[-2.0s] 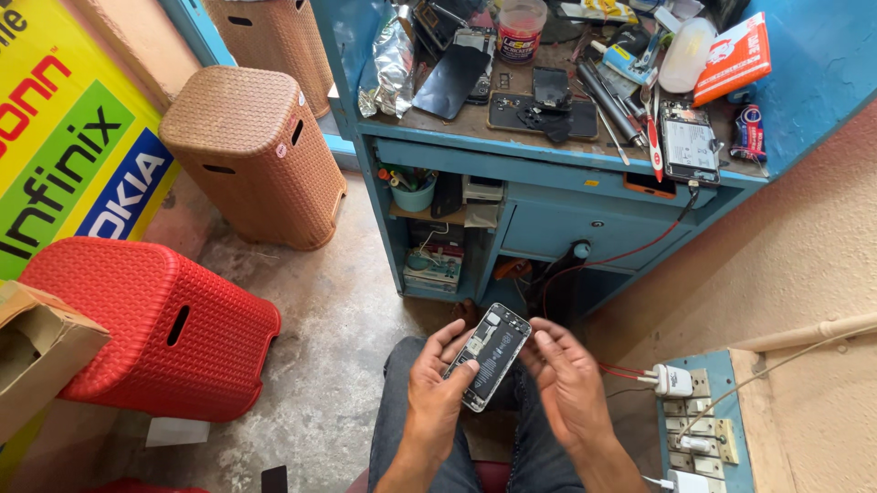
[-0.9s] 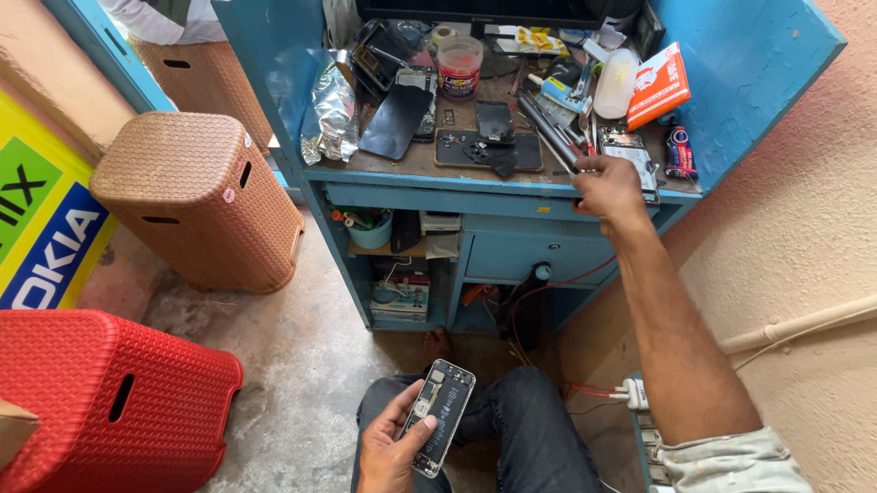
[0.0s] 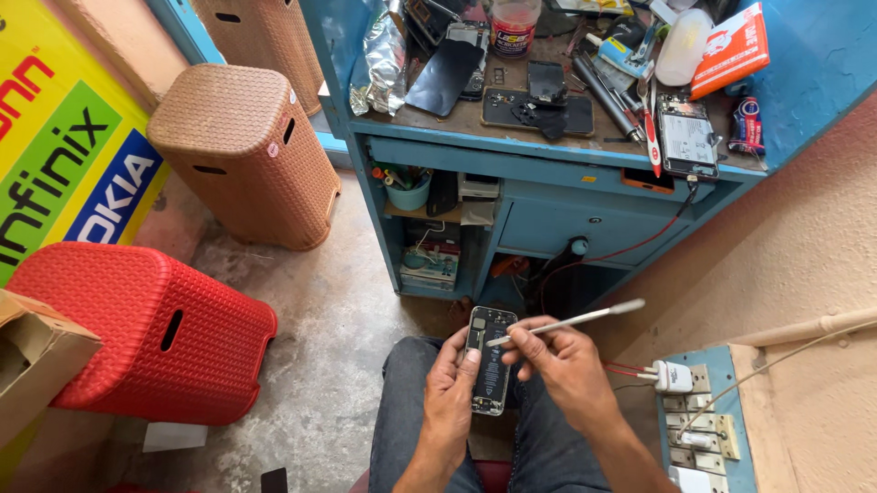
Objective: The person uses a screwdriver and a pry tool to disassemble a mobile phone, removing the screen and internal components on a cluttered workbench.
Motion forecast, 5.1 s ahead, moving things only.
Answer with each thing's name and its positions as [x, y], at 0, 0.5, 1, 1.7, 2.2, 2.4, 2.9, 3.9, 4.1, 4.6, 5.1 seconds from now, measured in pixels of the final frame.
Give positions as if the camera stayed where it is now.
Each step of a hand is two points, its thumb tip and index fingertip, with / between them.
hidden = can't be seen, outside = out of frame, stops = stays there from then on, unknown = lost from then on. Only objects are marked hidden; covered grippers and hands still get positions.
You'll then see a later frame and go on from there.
opened silver iPhone with black battery: [489, 360] [489, 362] [488, 363] [484, 367] [485, 368] [482, 366] [483, 345] [457, 384] [458, 384] [471, 347] [476, 370]
thin metal pry tool: [565, 323] [563, 358] [563, 358] [553, 357] [551, 353] [574, 334] [467, 337] [545, 55] [553, 39] [565, 261] [567, 326]
left hand: [474, 349]/[481, 328] [474, 354]/[476, 331] [472, 353]/[482, 333] [469, 353]/[482, 337] [472, 355]/[482, 333] [469, 360]/[477, 330] [474, 370]/[470, 327] [446, 397]/[441, 353] [446, 396]/[441, 355] [466, 345]/[465, 315] [474, 364]/[479, 341]
right hand: [518, 333]/[507, 330] [507, 357]/[504, 347] [516, 351]/[513, 343] [508, 356]/[507, 345] [513, 350]/[510, 343] [546, 333]/[528, 336] [479, 355]/[482, 344] [553, 99]/[564, 95] [554, 84]/[564, 83] [537, 269]/[518, 277] [535, 337]/[530, 330]

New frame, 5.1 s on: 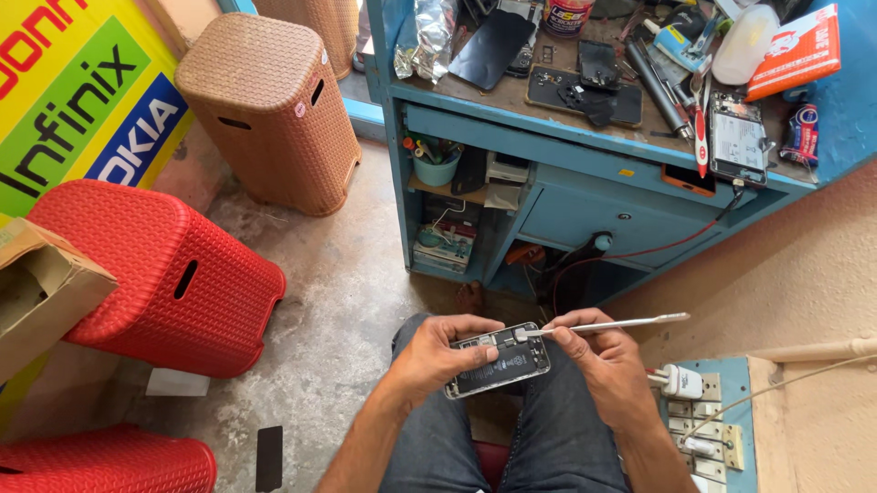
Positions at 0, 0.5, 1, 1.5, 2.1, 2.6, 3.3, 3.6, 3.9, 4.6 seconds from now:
opened silver iPhone with black battery: [497, 360] [495, 368] [491, 368] [487, 367] [486, 371] [486, 377] [489, 364] [502, 361] [515, 349] [517, 349]
thin metal pry tool: [603, 326] [609, 348] [606, 361] [598, 353] [604, 353] [591, 342] [620, 331] [568, 342] [585, 357] [591, 357]
left hand: [496, 354]/[502, 332] [474, 357]/[502, 333] [475, 360]/[497, 333] [473, 357]/[492, 331] [468, 359]/[491, 336] [469, 363]/[491, 337] [467, 356]/[488, 321] [485, 355]/[499, 311] [487, 362]/[488, 318] [483, 361]/[490, 339]
right hand: [562, 333]/[555, 326] [563, 350]/[556, 340] [555, 360]/[554, 350] [555, 355]/[550, 347] [556, 359]/[548, 351] [552, 352]/[545, 349] [595, 330]/[576, 330] [555, 353]/[539, 353] [565, 350]/[559, 354] [573, 348]/[562, 356]

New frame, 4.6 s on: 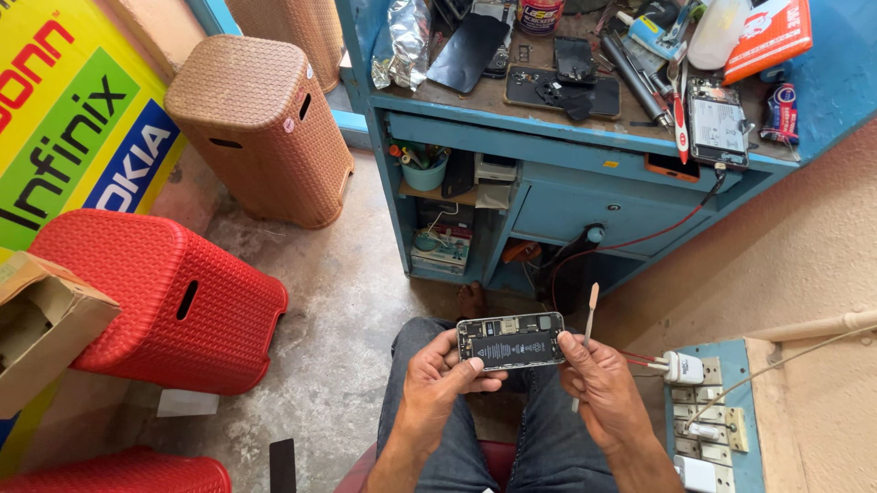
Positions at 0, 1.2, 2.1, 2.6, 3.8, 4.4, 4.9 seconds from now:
opened silver iPhone with black battery: [511, 342] [512, 344] [515, 346] [498, 347] [467, 373] [469, 375] [495, 345]
thin metal pry tool: [585, 345] [589, 345] [588, 345] [575, 364] [513, 468] [519, 469] [569, 381]
left hand: [478, 357]/[484, 335] [479, 359]/[485, 334] [477, 358]/[487, 341] [459, 336]/[460, 313] [461, 341]/[464, 300] [464, 341]/[464, 301] [459, 330]/[456, 304]
right hand: [567, 338]/[557, 346] [570, 339]/[560, 348] [562, 355]/[552, 339] [534, 386]/[534, 369] [483, 436]/[483, 422] [483, 438]/[486, 420] [518, 391]/[520, 373]

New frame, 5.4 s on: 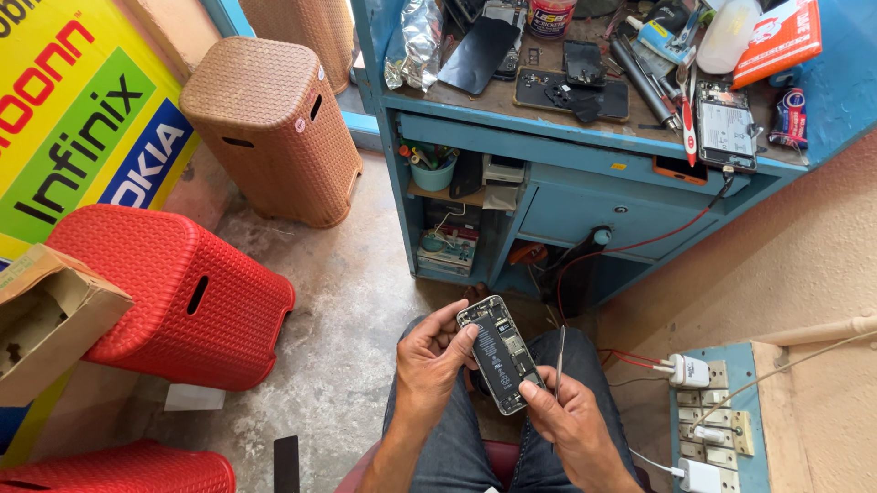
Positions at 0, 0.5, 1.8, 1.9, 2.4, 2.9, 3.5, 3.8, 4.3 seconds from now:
opened silver iPhone with black battery: [500, 355] [500, 355] [673, 96] [647, 69] [614, 50] [604, 61] [589, 55] [588, 46] [589, 44]
thin metal pry tool: [559, 367] [559, 371] [702, 100] [686, 96] [651, 79] [635, 63] [596, 59] [594, 52] [593, 49]
left hand: [474, 330]/[467, 303] [467, 327]/[469, 303] [460, 379]/[451, 361] [467, 363]/[458, 345] [487, 307]/[478, 294] [487, 301]/[478, 289] [486, 291]/[478, 281] [487, 288]/[478, 277] [486, 284]/[478, 274]
right hand: [527, 386]/[515, 389] [526, 388]/[514, 385] [675, 135]/[660, 137] [654, 100]/[642, 113] [623, 70]/[621, 80] [609, 81]/[613, 92] [562, 92]/[618, 74] [572, 90]/[614, 77] [575, 83]/[617, 66]

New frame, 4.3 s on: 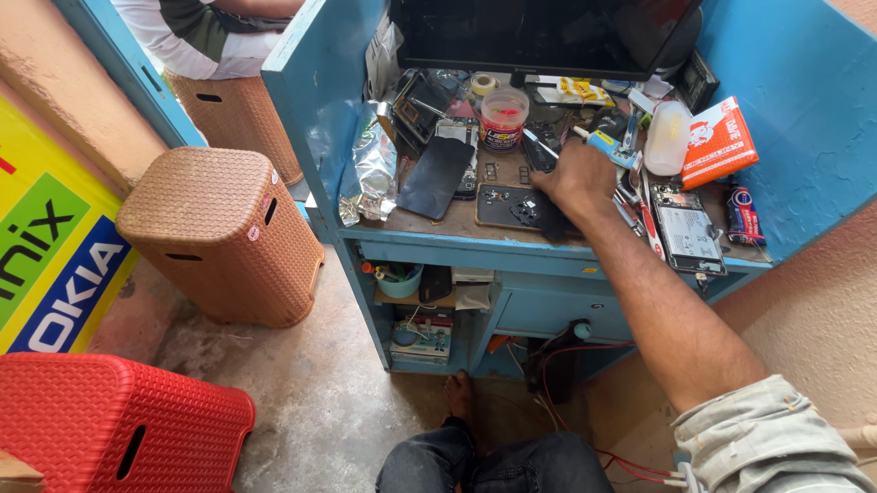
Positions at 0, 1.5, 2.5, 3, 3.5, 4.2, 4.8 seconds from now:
opened smartphone with white battery: [688, 231] [688, 231] [678, 307] [500, 463] outside outside outside
red charging cable: [603, 348] [603, 348] [603, 409] outside outside outside outside
left hand: [464, 368]/[455, 357] [418, 474]/[412, 462] outside/[423, 460] [484, 453]/[497, 429] [481, 457]/[480, 418] [489, 474]/[494, 460] [498, 482]/[497, 461]
right hand: [532, 179]/[569, 162] [738, 303]/[738, 296] [692, 353]/[672, 350] outside outside/[529, 485] [516, 473]/[512, 466] [518, 469]/[510, 473]

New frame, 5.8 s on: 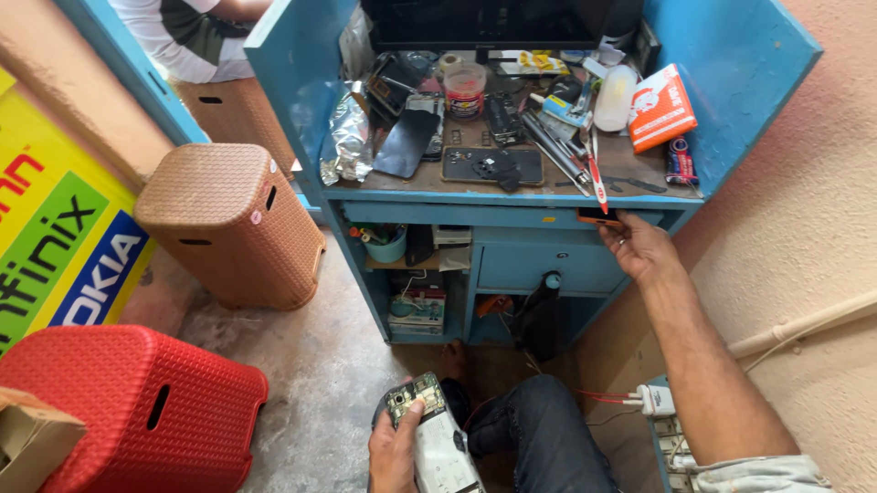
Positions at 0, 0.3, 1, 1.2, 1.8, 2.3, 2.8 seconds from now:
opened smartphone with white battery: [434, 438] [482, 344] [603, 173] [617, 180] stops
orange smartphone: [599, 216] [618, 233] [677, 340] [678, 345] [656, 350] [656, 355] [649, 356]
red charging cable: [478, 409] [488, 445] [597, 270] [603, 272] [587, 275] stops
left hand: [419, 403]/[413, 381] [470, 305]/[460, 290] [590, 145]/[569, 135] [611, 148]/[588, 136] [585, 139]/[588, 125] [582, 147]/[580, 144] [579, 147]/[577, 138]
right hand: [621, 210]/[613, 212] [644, 251]/[639, 252] [703, 399]/[683, 375] [705, 406]/[684, 382] [690, 411]/[671, 390] stops

